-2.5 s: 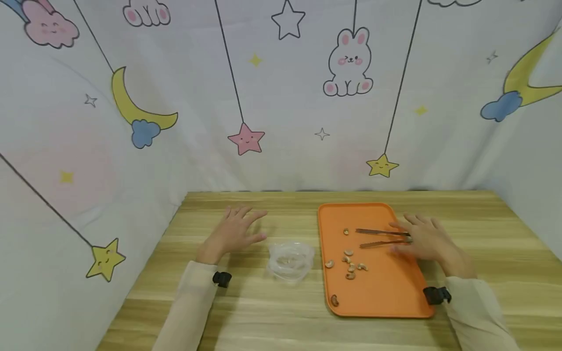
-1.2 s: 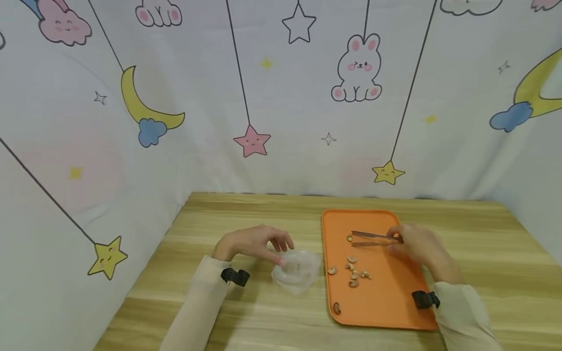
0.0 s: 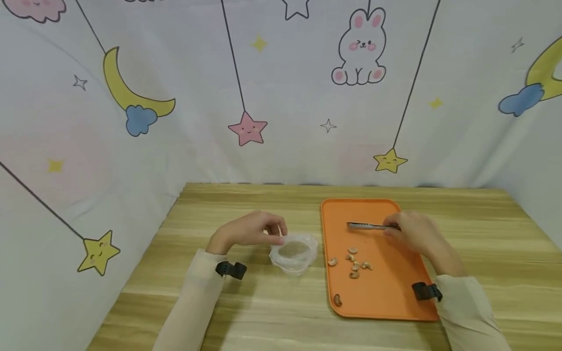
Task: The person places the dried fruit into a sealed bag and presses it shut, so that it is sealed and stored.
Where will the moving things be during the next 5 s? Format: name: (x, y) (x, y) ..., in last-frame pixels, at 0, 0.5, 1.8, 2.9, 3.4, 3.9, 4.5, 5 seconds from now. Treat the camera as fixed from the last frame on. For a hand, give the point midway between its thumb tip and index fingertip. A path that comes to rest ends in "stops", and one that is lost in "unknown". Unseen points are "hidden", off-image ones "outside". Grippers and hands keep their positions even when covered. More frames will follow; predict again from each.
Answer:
metal tongs: (373, 227) (366, 222) (340, 231) (360, 249) (361, 251) (356, 247) (340, 243) (330, 241)
cashew nut: (333, 262) (333, 262) (333, 262) (333, 262) (333, 261) (327, 254) (309, 250) (297, 247)
right hand: (376, 231) (370, 227) (344, 234) (365, 247) (364, 250) (361, 244) (346, 241) (337, 241)

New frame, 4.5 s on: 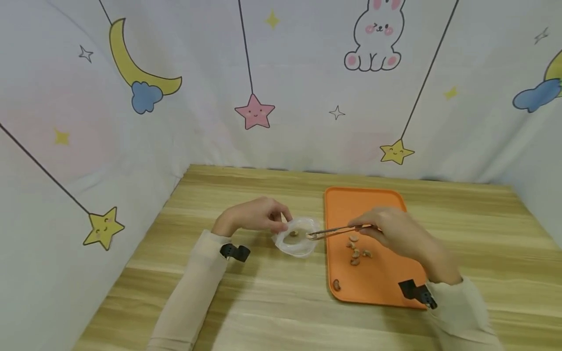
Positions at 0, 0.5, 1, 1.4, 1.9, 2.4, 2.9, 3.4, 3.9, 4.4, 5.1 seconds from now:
metal tongs: (342, 230) (332, 228) (333, 225) (344, 221) (358, 224) (365, 256) (362, 266) (361, 264) (362, 261) (363, 253) (341, 229)
cashew nut: (312, 236) (300, 233) hidden hidden hidden hidden hidden hidden hidden hidden hidden
dark brown cashew nut: (335, 285) (335, 285) (335, 285) (335, 285) (335, 285) (335, 285) (335, 285) (334, 280) (334, 278) (332, 265) (306, 236)
right hand: (348, 229) (339, 228) (339, 224) (346, 222) (367, 229) (371, 252) (369, 262) (366, 261) (369, 257) (371, 251) (349, 229)

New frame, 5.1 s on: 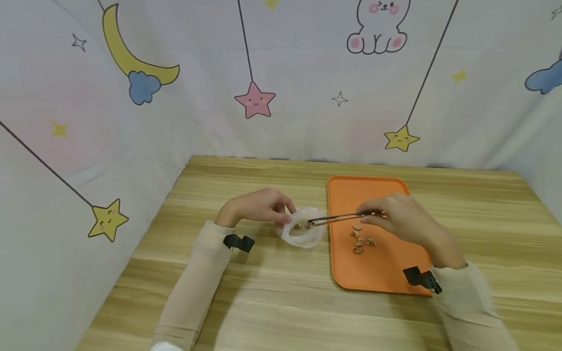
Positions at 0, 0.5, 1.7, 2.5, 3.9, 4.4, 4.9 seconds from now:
metal tongs: (344, 217) (341, 212) (385, 206) (387, 222) (359, 209) (340, 214) (340, 213)
cashew nut: (357, 228) (357, 228) (357, 228) (357, 226) (325, 212) (308, 217) hidden
right hand: (352, 218) (348, 214) (392, 210) (395, 223) (370, 211) (350, 214) (350, 213)

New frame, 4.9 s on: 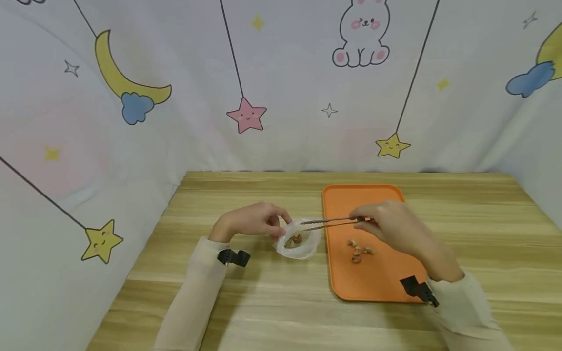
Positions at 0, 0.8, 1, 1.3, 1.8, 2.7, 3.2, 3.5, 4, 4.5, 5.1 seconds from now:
metal tongs: (335, 223) (370, 221) (377, 228) (380, 234) (379, 236) (354, 218) (335, 220) (334, 221) (352, 218) (374, 221) (384, 237)
cashew nut: (352, 243) (352, 243) (352, 243) (352, 243) (351, 242) (316, 223) (298, 226) hidden hidden hidden hidden
right hand: (345, 223) (379, 223) (384, 228) (388, 235) (389, 237) (364, 219) (345, 220) (344, 221) (359, 219) (380, 221) (390, 234)

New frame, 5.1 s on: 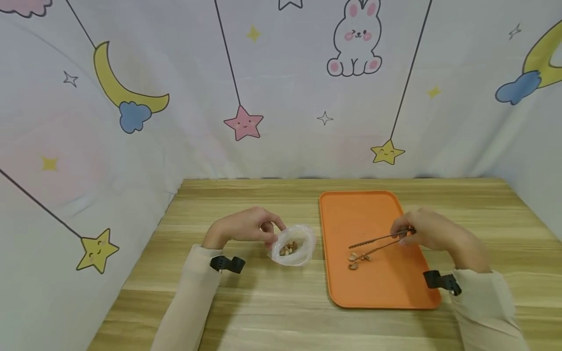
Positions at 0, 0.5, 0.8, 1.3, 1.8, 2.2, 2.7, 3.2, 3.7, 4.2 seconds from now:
metal tongs: (381, 243) (375, 243) (370, 233) (347, 228) (334, 229) (341, 225) (369, 219) (384, 233) (388, 246) (380, 240)
cashew nut: (353, 257) (347, 253) (338, 242) (311, 235) (298, 237) hidden hidden hidden hidden hidden
cashew nut: (365, 257) (365, 257) (365, 257) (365, 257) (365, 257) (365, 257) (365, 257) (365, 257) (363, 256) (352, 246)
right hand: (387, 240) (382, 242) (376, 232) (354, 228) (341, 228) (348, 224) (375, 221) (390, 233) (397, 248) (389, 243)

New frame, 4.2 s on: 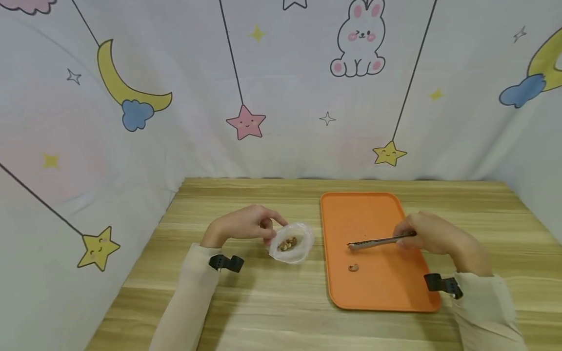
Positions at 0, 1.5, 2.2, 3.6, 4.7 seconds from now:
metal tongs: (380, 242) (341, 225) (361, 230) (369, 240) (336, 234)
cashew nut: (354, 267) (354, 267) (354, 267) (340, 247) (304, 241)
right hand: (389, 244) (346, 226) (369, 230) (378, 243) (343, 234)

